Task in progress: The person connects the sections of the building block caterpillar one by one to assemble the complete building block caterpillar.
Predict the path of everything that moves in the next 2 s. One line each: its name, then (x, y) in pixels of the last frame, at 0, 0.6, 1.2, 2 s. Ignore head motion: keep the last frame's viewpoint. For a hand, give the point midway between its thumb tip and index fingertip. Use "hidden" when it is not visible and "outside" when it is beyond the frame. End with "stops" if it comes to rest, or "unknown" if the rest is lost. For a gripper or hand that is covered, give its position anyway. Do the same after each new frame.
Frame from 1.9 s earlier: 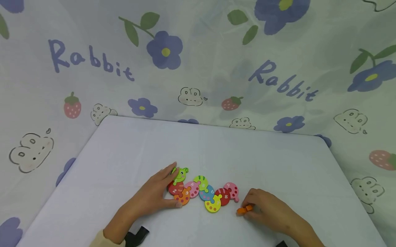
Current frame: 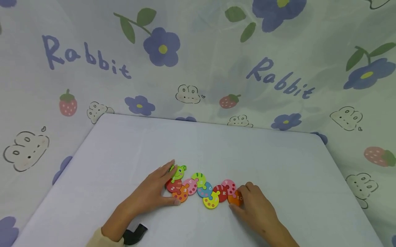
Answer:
orange caterpillar tail block: (236, 199) (238, 196) (248, 179) (248, 177)
multicolored block caterpillar: hidden (206, 188) (219, 174) (219, 172)
right hand: (232, 206) (234, 202) (245, 184) (244, 181)

